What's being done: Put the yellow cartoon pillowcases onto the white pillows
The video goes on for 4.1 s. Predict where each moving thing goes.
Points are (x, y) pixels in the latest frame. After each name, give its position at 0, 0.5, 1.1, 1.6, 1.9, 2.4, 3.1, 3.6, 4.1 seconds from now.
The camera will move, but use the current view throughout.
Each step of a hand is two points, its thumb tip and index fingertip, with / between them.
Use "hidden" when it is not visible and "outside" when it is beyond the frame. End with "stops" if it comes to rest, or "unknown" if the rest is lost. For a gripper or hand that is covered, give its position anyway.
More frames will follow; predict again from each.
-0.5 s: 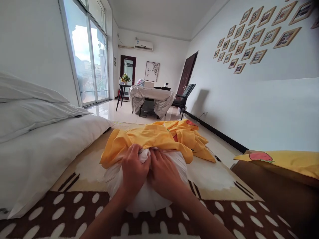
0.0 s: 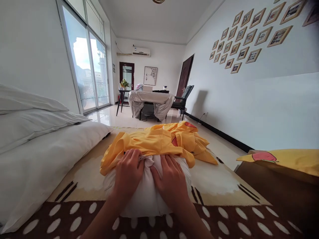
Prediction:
yellow cartoon pillowcase: (145, 144) (146, 148) (151, 140) (153, 140) (155, 143) (156, 144) (160, 147) (162, 141) (167, 141)
white pillow: (149, 184) (155, 187) (158, 173) (161, 175) (161, 182) (169, 185) (171, 189) (191, 174) (199, 175)
left hand: (141, 158)/(142, 161) (136, 163)/(131, 167) (142, 160)/(150, 156) (135, 154)/(138, 150) (138, 159)/(141, 160) (137, 164)/(139, 167) (140, 160)/(144, 157) (152, 176)/(155, 176) (154, 178)/(159, 177)
right hand: (153, 166)/(156, 158) (136, 204)/(139, 184) (155, 168)/(159, 156) (157, 172)/(165, 158) (158, 203)/(159, 178) (144, 186)/(139, 176) (142, 204)/(143, 189) (148, 174)/(146, 177) (148, 182)/(146, 188)

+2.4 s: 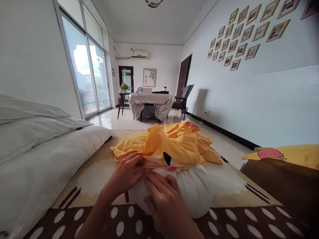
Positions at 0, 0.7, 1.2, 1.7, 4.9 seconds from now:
yellow cartoon pillowcase: (157, 146) (161, 149) (164, 142) (168, 143) (116, 158)
white pillow: (172, 187) (174, 191) (195, 175) (203, 175) (153, 194)
left hand: (139, 168)/(141, 170) (142, 163)/(146, 159) (155, 180)/(157, 179) (157, 181)/(161, 180) unknown
right hand: (147, 189)/(141, 179) (146, 208)/(147, 192) (151, 177)/(149, 180) (151, 186)/(150, 191) (175, 167)/(165, 165)

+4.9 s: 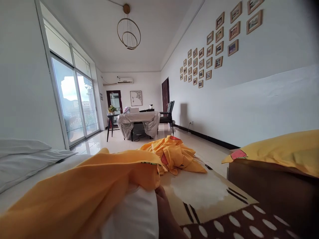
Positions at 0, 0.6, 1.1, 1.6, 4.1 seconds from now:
yellow cartoon pillowcase: (92, 186) (162, 180) (220, 175) (218, 180) (189, 174)
white pillow: (127, 216) (138, 209) (145, 205) (144, 213) hidden

